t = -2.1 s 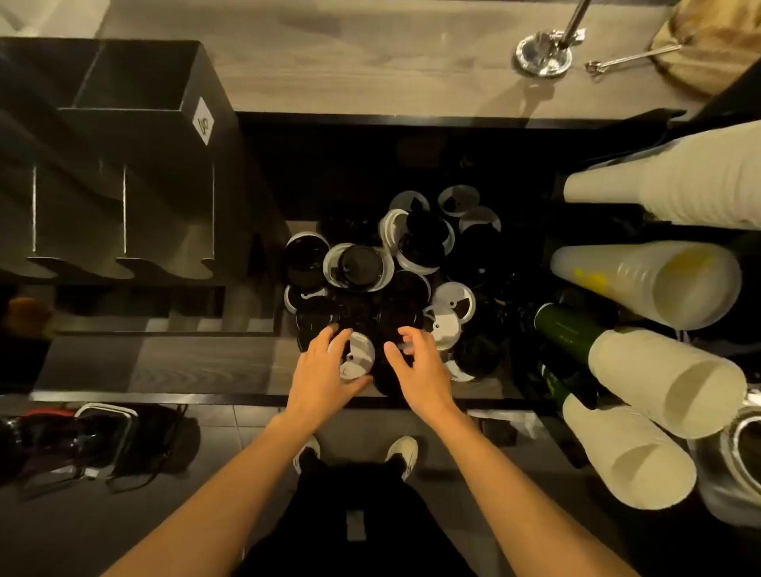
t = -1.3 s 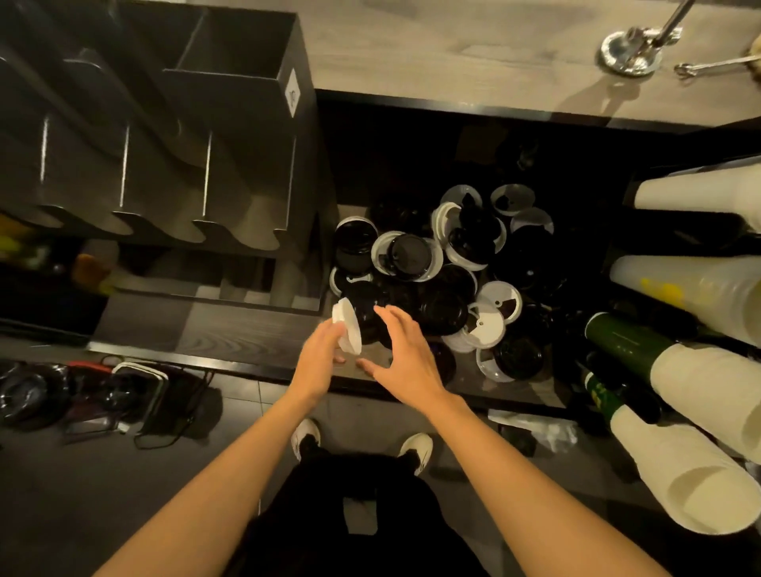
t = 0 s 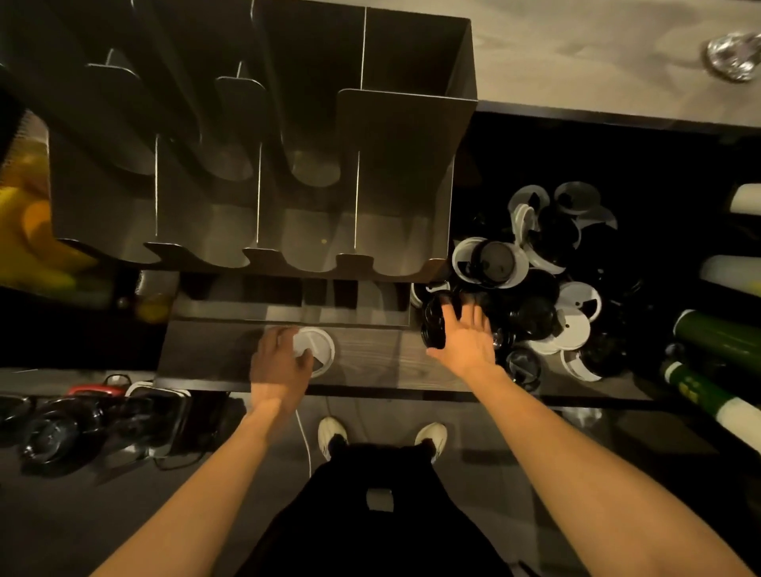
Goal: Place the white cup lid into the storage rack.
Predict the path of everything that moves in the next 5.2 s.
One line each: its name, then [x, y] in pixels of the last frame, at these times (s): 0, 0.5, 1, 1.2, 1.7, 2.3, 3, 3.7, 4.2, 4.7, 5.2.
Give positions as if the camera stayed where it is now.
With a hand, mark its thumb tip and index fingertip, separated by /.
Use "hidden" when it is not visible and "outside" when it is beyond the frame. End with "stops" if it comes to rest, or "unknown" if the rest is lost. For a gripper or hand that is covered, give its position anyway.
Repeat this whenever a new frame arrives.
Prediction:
black cup lid: [438, 319] [438, 319] [438, 319] [425, 336] [397, 338] [353, 357] [349, 354] [354, 351] [357, 371] [347, 371] [345, 369]
black cup lid: hidden hidden [464, 335] [464, 337] [440, 330] [382, 350] [354, 353] [358, 348] [359, 370] [349, 369] [347, 367]
left hand: [307, 352]/[297, 333] [371, 354]/[368, 334] [435, 354]/[440, 304] [438, 362]/[439, 316] [390, 332]/[394, 319] [340, 332]/[369, 334] [330, 326]/[368, 327] [326, 331]/[363, 339] [337, 346]/[371, 349] [324, 345]/[364, 349] [320, 349]/[362, 353]
right hand: [426, 346]/[447, 298] [430, 354]/[442, 301] [438, 360]/[453, 314] [448, 355]/[456, 309] [442, 352]/[456, 311] [369, 368]/[372, 323] [351, 326]/[356, 322] [347, 352]/[354, 339] [344, 364]/[352, 334] [334, 387]/[345, 332] [330, 382]/[345, 330]

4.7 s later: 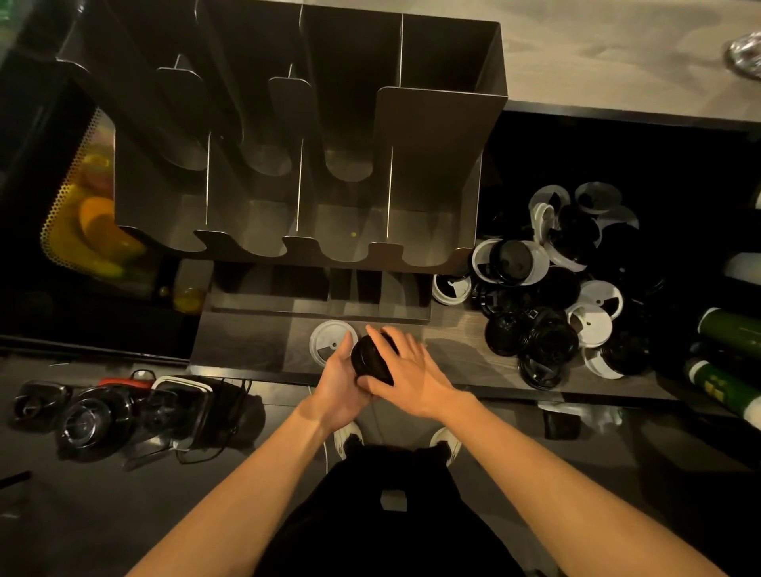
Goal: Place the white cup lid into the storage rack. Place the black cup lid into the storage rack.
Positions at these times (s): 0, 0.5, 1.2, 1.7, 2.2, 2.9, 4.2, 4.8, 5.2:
white cup lid: [333, 341] [333, 341] [331, 347] [320, 340] [309, 351] [307, 344] stops
black cup lid: [372, 360] [370, 358] [383, 359] [368, 350] [374, 347] [361, 347] [368, 349] stops
black cup lid: [375, 358] [372, 356] [383, 357] [368, 348] [374, 346] [361, 344] [368, 348] stops
black cup lid: hidden hidden hidden hidden hidden hidden [504, 327] [498, 343] [472, 336]
black cup lid: hidden hidden hidden hidden hidden hidden [541, 341] [530, 353] [524, 347]
left hand: [351, 335]/[389, 340] [347, 339]/[387, 344] [324, 372]/[335, 362] [312, 338]/[320, 334] [321, 372]/[304, 334] [323, 362]/[304, 325] [513, 339]/[488, 307] [495, 335]/[488, 324] [468, 327]/[460, 316]
right hand: [361, 374]/[370, 323] [356, 370]/[370, 321] [365, 375]/[385, 344] [345, 365]/[372, 322] [318, 339]/[326, 337] [348, 352]/[376, 329] [529, 364]/[565, 332] [518, 374]/[540, 329] [511, 365]/[537, 325]

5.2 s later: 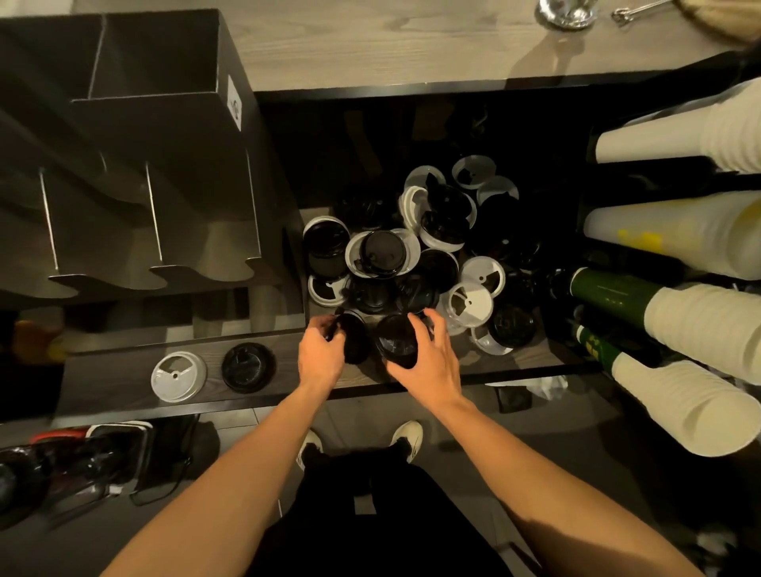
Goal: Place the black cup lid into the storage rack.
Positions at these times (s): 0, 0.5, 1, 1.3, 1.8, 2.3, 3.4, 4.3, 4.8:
black cup lid: [348, 337] [347, 337] [326, 354] [277, 380] [180, 390] [156, 396] [155, 396] [162, 403] [164, 399]
black cup lid: [398, 339] [357, 332] [334, 344] [280, 371] [201, 372] [219, 368] [214, 375] [202, 371] [202, 371]
left hand: [340, 329]/[335, 318] [331, 311]/[363, 318] [307, 320]/[341, 327] [261, 349]/[293, 347] [168, 358]/[205, 364] [146, 369]/[177, 376] [134, 373]/[177, 375] [156, 370]/[186, 373] [148, 364]/[190, 372]
right hand: [386, 360]/[410, 314] [344, 340]/[362, 307] [321, 345]/[335, 305] [261, 357]/[288, 335] [195, 388]/[227, 337] [209, 370]/[253, 348] [214, 391]/[239, 343] [169, 425]/[159, 364] [156, 429]/[182, 365]

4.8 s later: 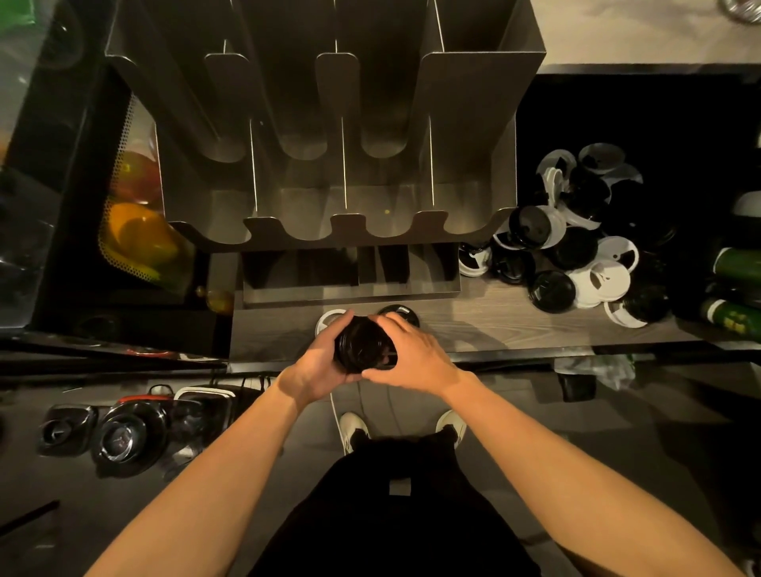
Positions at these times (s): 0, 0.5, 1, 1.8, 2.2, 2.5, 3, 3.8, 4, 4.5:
black cup lid: [360, 344] [357, 340] [346, 346] [346, 347] [348, 344] [343, 345] [344, 346] [389, 332] [426, 320] [440, 328]
black cup lid: [398, 320] [398, 320] [392, 324] [391, 322] [392, 322] [388, 327] stops
left hand: [351, 311]/[374, 323] [350, 312]/[372, 323] [336, 310]/[350, 329] [336, 320]/[355, 329] [342, 316]/[358, 325] [343, 315]/[355, 322] [350, 315]/[362, 323] [379, 317]/[393, 319] [408, 316]/[414, 315] [424, 331]/[417, 321]
right hand: [362, 369]/[371, 316] [352, 348]/[375, 305] [376, 342]/[401, 306] [377, 327]/[395, 305] [377, 333]/[393, 298] [374, 336]/[399, 303] [373, 346]/[397, 306] [406, 320]/[405, 320] [437, 322]/[436, 305] [437, 347]/[452, 314]

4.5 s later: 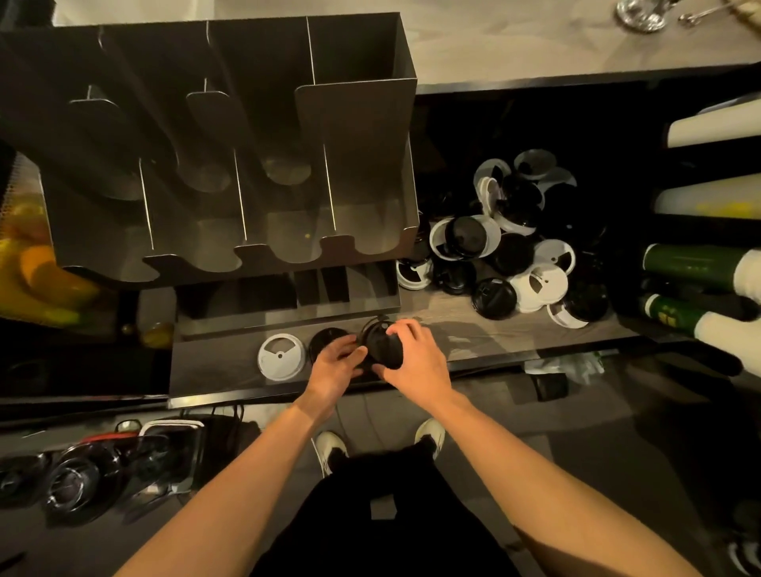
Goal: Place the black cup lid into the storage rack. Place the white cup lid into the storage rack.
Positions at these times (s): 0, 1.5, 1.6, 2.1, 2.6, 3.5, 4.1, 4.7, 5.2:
matte black cup lid: [465, 236] [465, 236] [468, 232] [463, 241] [474, 248] [457, 250] [422, 299] [313, 356] [281, 368]
white cup lid: [449, 238] [449, 238] [452, 236] [457, 235] [464, 247] [439, 252] hidden hidden hidden
black cup lid: [511, 253] [511, 253] [511, 253] hidden hidden [514, 232] [447, 279] [336, 346] [295, 363]
left hand: [361, 349]/[357, 339] [473, 239]/[444, 242] [471, 236]/[440, 236] [469, 245]/[448, 247] [480, 255]/[451, 242] [451, 247]/[436, 239] [428, 288]/[428, 287] [313, 343]/[317, 341] [269, 353]/[282, 348]
right hand: [375, 365]/[389, 331] [493, 247]/[525, 224] [486, 243]/[510, 222] [466, 250]/[481, 223] [484, 261]/[479, 222] [497, 236]/[519, 209] [433, 280]/[440, 253] [315, 360]/[335, 322] [279, 372]/[303, 328]

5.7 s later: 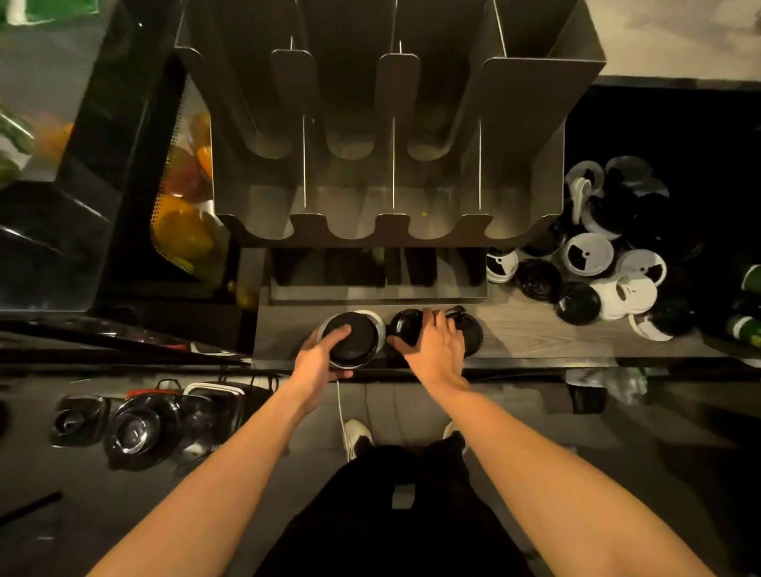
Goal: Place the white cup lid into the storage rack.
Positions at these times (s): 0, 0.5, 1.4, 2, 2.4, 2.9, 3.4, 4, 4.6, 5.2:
matte black cup lid: [352, 339] [353, 338] [359, 334] [361, 334] [367, 330] [403, 326] [446, 337] [463, 325] [461, 326] [461, 333]
white cup lid: [356, 337] [353, 339] [357, 337] [357, 336] [362, 339] [380, 332] [404, 332] [405, 336] [396, 338] [360, 345]
left hand: [348, 326]/[340, 324] [352, 329]/[344, 326] [359, 323]/[347, 322] [360, 325]/[349, 321] [352, 304]/[355, 310] [381, 303]/[384, 308] [400, 312]/[400, 311] [397, 318]/[392, 313] [387, 325]/[389, 320] [333, 317]/[362, 324]
right hand: [393, 334]/[427, 312] [385, 339]/[422, 301] [390, 337]/[418, 301] [393, 333]/[417, 295] [377, 331]/[377, 307] [413, 327]/[409, 306] [433, 362]/[440, 318] [442, 328]/[485, 318] [443, 322]/[490, 314] [356, 354]/[364, 316]

